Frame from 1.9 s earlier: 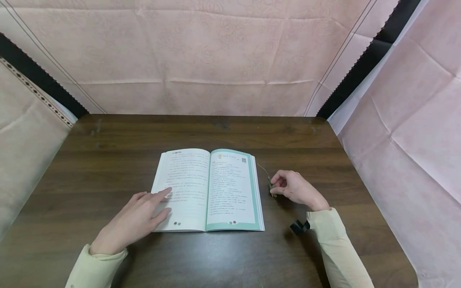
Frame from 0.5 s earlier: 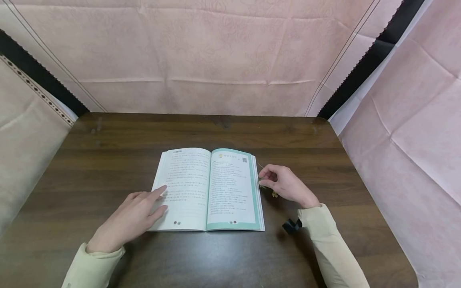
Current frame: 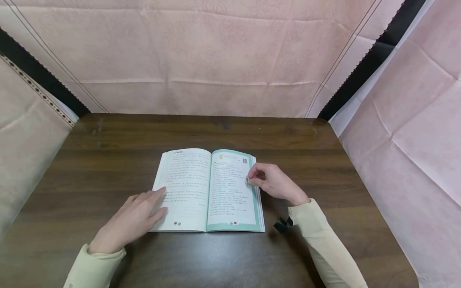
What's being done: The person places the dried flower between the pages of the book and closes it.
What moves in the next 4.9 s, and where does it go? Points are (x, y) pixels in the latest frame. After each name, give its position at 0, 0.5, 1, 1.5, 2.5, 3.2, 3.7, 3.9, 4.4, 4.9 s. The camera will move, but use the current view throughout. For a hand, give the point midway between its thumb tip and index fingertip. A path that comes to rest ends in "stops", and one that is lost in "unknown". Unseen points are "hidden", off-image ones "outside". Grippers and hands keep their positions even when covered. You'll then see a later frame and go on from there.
green maple leaf: (249, 181) (235, 177) (222, 177) (205, 183) (185, 194) stops
right hand: (248, 181) (233, 178) (220, 177) (203, 184) (180, 191) (180, 193) (180, 193) (183, 190) (203, 177) (232, 169)

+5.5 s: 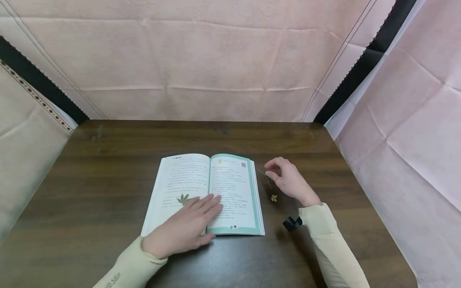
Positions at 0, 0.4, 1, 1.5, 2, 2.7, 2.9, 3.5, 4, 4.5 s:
left hand: (216, 220) (227, 226) (226, 223) (229, 225) (230, 224) (232, 224) (232, 223) (223, 212) (199, 204) (181, 198)
right hand: (265, 171) (276, 178) (275, 188) stops

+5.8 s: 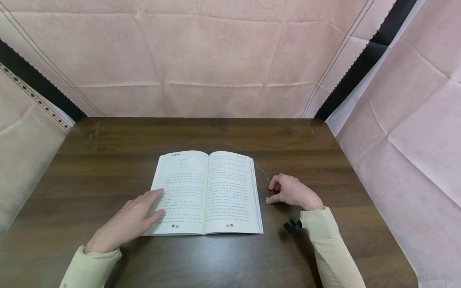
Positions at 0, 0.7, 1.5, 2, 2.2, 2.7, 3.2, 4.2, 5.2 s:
small yellow dried flower: (269, 199) (269, 198) (257, 189) (233, 185) (222, 185) (205, 190) (196, 192) (187, 198) (187, 199)
right hand: (268, 196) (269, 199) (258, 191) (234, 186) (223, 186) (206, 192) (197, 193) (187, 200) (187, 196)

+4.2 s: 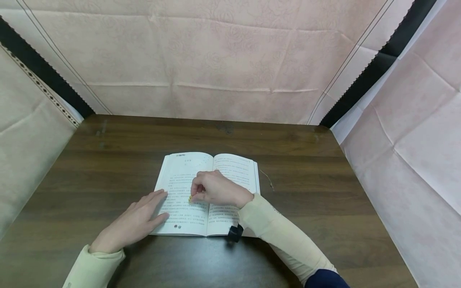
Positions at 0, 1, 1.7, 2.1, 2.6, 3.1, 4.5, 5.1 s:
left hand: (167, 203) (166, 204) (171, 201) (206, 204) (234, 221) (231, 222) (193, 210) (205, 210)
right hand: (190, 201) (191, 197) (234, 182) (260, 176) (269, 179) (267, 181) (270, 185) (271, 184)

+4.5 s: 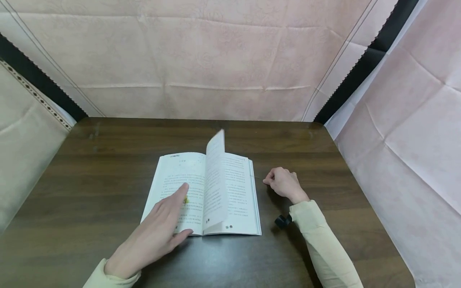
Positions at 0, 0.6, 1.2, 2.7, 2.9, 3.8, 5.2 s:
left hand: (187, 210) (199, 210) (181, 209) (158, 210) stops
right hand: (265, 183) (266, 181) (266, 181) (276, 186) (276, 187) (272, 186) (272, 177)

